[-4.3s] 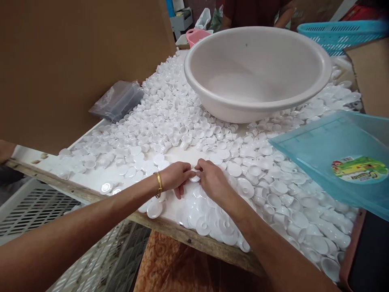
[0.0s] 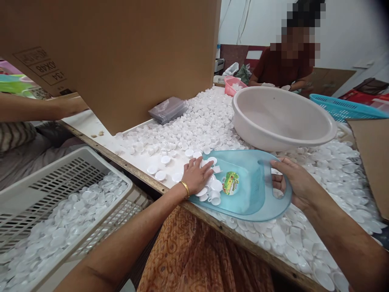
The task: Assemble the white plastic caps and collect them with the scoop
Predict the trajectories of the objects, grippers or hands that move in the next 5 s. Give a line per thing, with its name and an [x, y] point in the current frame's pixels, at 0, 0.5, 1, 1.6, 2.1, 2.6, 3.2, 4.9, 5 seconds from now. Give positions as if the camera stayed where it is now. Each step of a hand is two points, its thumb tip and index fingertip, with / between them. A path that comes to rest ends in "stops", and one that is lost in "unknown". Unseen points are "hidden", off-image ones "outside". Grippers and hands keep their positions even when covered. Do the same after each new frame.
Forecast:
blue plastic scoop: [243, 185] [239, 185] [238, 186] [238, 186] [244, 190] [245, 189] [259, 193] hidden hidden
large batch of white plastic caps: [207, 181] [207, 180] [209, 181] [208, 180] [211, 182] [216, 182] [229, 178] hidden hidden
left hand: [212, 171]/[213, 162] [195, 164]/[193, 156] [208, 157]/[206, 155] [191, 153]/[191, 149] [202, 176]/[201, 163] [212, 175]/[211, 164] [223, 157]/[227, 154] [164, 168]/[168, 161] [176, 167]/[179, 159]
right hand: [268, 162]/[272, 163] [267, 165]/[270, 165] [267, 164]/[269, 164] [265, 165]/[269, 165] [270, 172]/[273, 170] [273, 172]/[277, 172] [299, 181]/[301, 180] unknown

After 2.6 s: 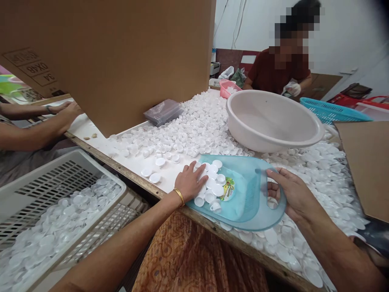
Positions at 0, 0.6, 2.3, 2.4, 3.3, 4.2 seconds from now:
blue plastic scoop: [238, 191] [252, 193] hidden hidden [244, 188] [246, 192]
large batch of white plastic caps: [211, 184] [223, 180] hidden hidden hidden hidden
small batch of white plastic caps: [153, 171] [153, 171] hidden hidden [156, 172] [203, 191]
left hand: [207, 177]/[206, 165] [216, 158]/[221, 156] [159, 170]/[163, 163] [171, 169]/[174, 161] [150, 160]/[155, 162] [205, 172]/[205, 170]
right hand: [264, 173]/[268, 173] [288, 182]/[291, 181] unknown

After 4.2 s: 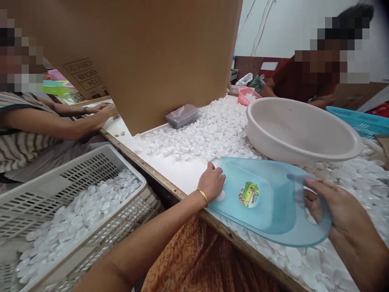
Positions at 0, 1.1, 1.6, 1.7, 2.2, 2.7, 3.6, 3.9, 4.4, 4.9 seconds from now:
blue plastic scoop: [267, 200] [60, 149] [268, 177] [310, 182] outside outside [374, 187] stops
left hand: [223, 175]/[222, 173] [101, 176]/[101, 174] [164, 144]/[159, 139] [173, 142]/[168, 138] [212, 145]/[207, 139] [224, 153]/[221, 146] [232, 174]/[234, 165] [209, 169]/[207, 162] [199, 180]/[201, 173] [199, 178]/[200, 176]
right hand: [301, 181]/[309, 180] [89, 160]/[85, 153] unknown

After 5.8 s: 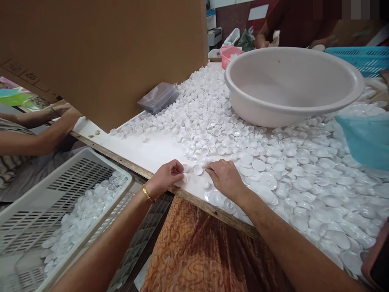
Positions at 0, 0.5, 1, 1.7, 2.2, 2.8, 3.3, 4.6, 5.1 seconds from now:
left hand: [186, 177]/[184, 173] [184, 180]/[187, 177] [183, 174]/[184, 167] [181, 165]/[175, 169] [197, 166]/[193, 167] [190, 170]/[189, 167] [203, 166]/[203, 160] [214, 160]/[216, 160] [214, 162]/[212, 163]
right hand: [208, 171]/[207, 173] [203, 181]/[204, 176] [201, 176]/[200, 170] [201, 177]/[198, 178] [199, 180]/[199, 177] [196, 187]/[193, 184] [219, 162]/[215, 159] [225, 163]/[225, 161] [225, 164]/[225, 160]

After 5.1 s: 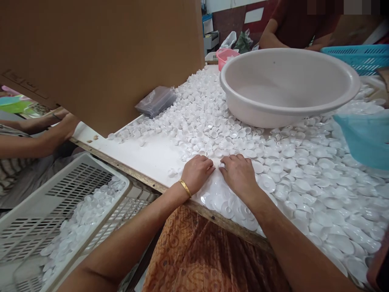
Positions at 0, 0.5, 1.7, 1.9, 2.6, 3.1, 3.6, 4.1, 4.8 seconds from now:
left hand: [211, 165]/[209, 166] [183, 155]/[182, 156] [184, 160]/[183, 162] [182, 159]/[182, 161] [179, 160]/[176, 162] [191, 166]/[188, 164] [200, 167]/[200, 162] [196, 164]/[196, 160] [201, 174]/[202, 167]
right hand: [222, 166]/[222, 162] [209, 171]/[206, 162] [211, 170]/[208, 163] [209, 171]/[207, 165] [207, 171]/[204, 163] [201, 172]/[199, 164] [213, 165]/[211, 160] [215, 169]/[212, 162] [232, 154]/[230, 148]

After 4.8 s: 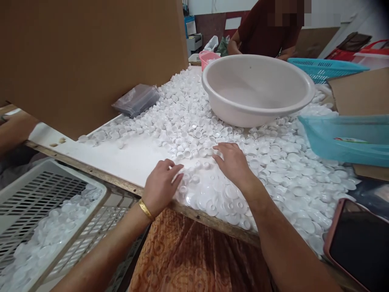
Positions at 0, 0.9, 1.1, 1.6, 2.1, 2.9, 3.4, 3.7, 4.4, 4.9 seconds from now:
white plastic cap: hidden [168, 159] [172, 159] [172, 163] [174, 161] [176, 162] [174, 160] [174, 160] [145, 167] [145, 167]
left hand: [185, 176]/[186, 169] [170, 156]/[169, 156] [173, 156]/[172, 156] [177, 159]/[172, 162] [175, 159]/[171, 161] [176, 161]/[172, 162] [176, 160]/[173, 160] [177, 159]/[175, 159] [212, 193]/[210, 189] [208, 189]/[211, 193]
right hand: [215, 154]/[213, 148] [185, 172]/[181, 164] [178, 181]/[175, 171] [173, 176]/[173, 161] [175, 171]/[175, 160] [176, 173]/[178, 167] [174, 174]/[173, 164] [171, 176]/[172, 164] [212, 148]/[206, 145] [194, 162]/[188, 160]

